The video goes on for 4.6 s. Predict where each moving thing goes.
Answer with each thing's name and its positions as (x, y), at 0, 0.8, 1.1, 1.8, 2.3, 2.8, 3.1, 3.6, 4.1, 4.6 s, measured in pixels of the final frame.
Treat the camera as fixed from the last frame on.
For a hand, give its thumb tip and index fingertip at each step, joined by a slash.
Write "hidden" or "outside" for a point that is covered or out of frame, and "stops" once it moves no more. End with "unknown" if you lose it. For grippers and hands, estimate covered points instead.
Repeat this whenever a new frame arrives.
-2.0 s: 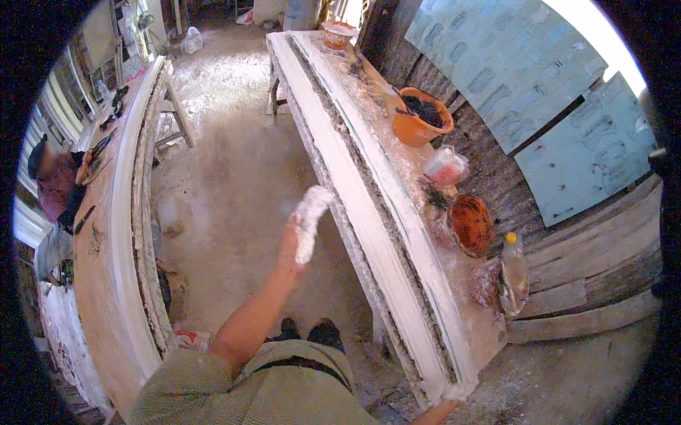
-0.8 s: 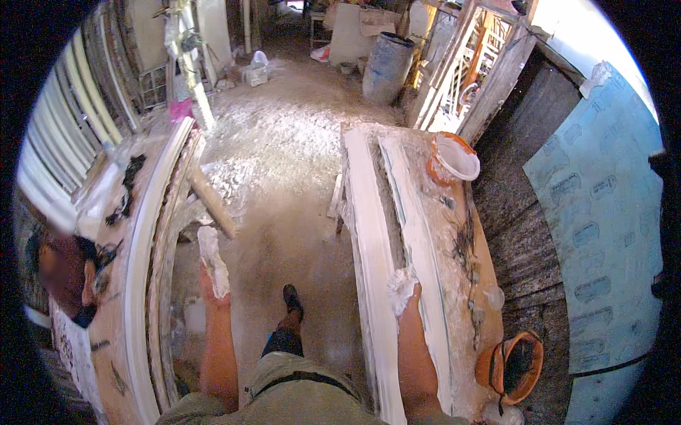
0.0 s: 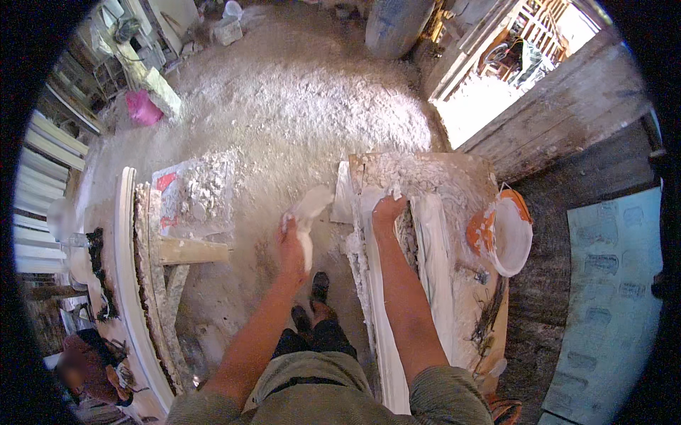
plaster-coated plastic scraper: (306, 218) (402, 192) (419, 181) (382, 187) (378, 186) (375, 189) (376, 200) (389, 260) (399, 331) (403, 396)
left hand: (289, 217)/(296, 209) (388, 176)/(388, 178) (411, 165)/(402, 162) (370, 183)/(366, 181) (362, 180)/(362, 179) (360, 184)/(360, 184) (363, 198)/(363, 199) (375, 258)/(373, 256) (386, 333)/(386, 329) (391, 401)/(391, 397)
right hand: (390, 193)/(394, 190) (396, 205)/(404, 196) (394, 203)/(398, 197) (393, 196)/(399, 185) (390, 188)/(393, 183) (390, 192)/(392, 185) (393, 204)/(394, 197) (404, 261)/(406, 250) (413, 329)/(417, 320) (415, 395)/(417, 387)

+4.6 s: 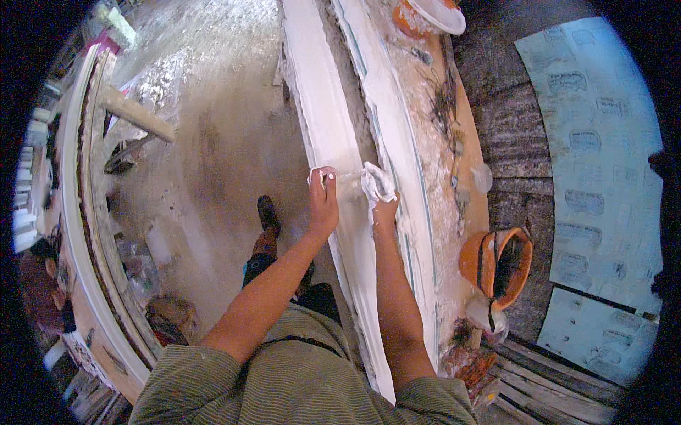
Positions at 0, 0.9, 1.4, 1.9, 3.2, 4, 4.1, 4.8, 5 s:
plaster-coated plastic scraper: (349, 176) (391, 353) (398, 391) (401, 416) outside outside (413, 424) (260, 376) (186, 319)
left hand: (330, 175)/(331, 174) (380, 353)/(380, 348) (390, 392)/(389, 387) (395, 417)/(395, 413) outside outside (406, 422)/(409, 418) (238, 371)/(250, 360) (162, 316)/(167, 298)
right hand: (370, 181)/(370, 169) (405, 345)/(406, 336) (409, 385)/(411, 379) (410, 409)/(412, 405) outside (417, 410)/(419, 407) (423, 403)/(425, 399) (438, 321)/(439, 317) (430, 258)/(428, 255)

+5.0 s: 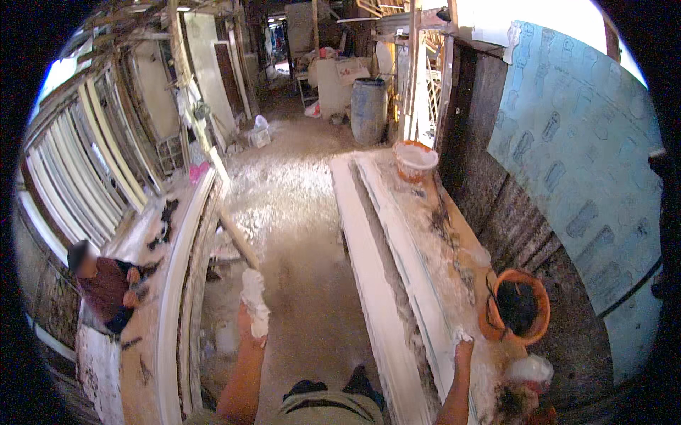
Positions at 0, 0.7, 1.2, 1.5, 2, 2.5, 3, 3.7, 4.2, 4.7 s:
plaster-coated plastic scraper: (254, 302) (270, 182) (308, 153) (355, 148) (378, 143) (379, 139) (388, 155) (384, 151) stops
clear plastic profile scraper: hidden hidden hidden (385, 165) (385, 165) (385, 165) (385, 165) (378, 153) (361, 153) (367, 157)
left hand: (238, 299)/(248, 290) (262, 184)/(269, 184) (300, 153)/(304, 156) (342, 147)/(344, 154) (376, 145)/(379, 153) (375, 142)/(372, 147) (387, 161)/(386, 160) (374, 154)/(372, 153) (357, 154)/(353, 155) (363, 153)/(362, 156)
right hand: (459, 339)/(457, 337) (400, 210)/(399, 212) (375, 174)/(375, 172) (373, 157)/(375, 156) (374, 156)/(379, 154) (372, 175)/(375, 170) (365, 175)/(372, 173) (379, 164)/(382, 161) (365, 178)/(368, 180) (376, 161)/(377, 163)

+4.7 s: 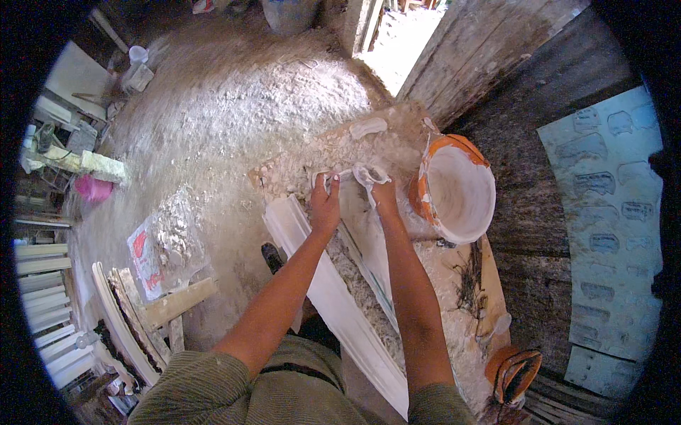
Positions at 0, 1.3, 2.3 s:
clear plastic profile scraper: (345, 174) (442, 352) (470, 417)
left hand: (336, 178)/(331, 176) (438, 364)/(434, 358) (467, 424)/(464, 420)
right hand: (362, 173)/(361, 168) (451, 344)/(450, 336) (474, 412)/(475, 406)

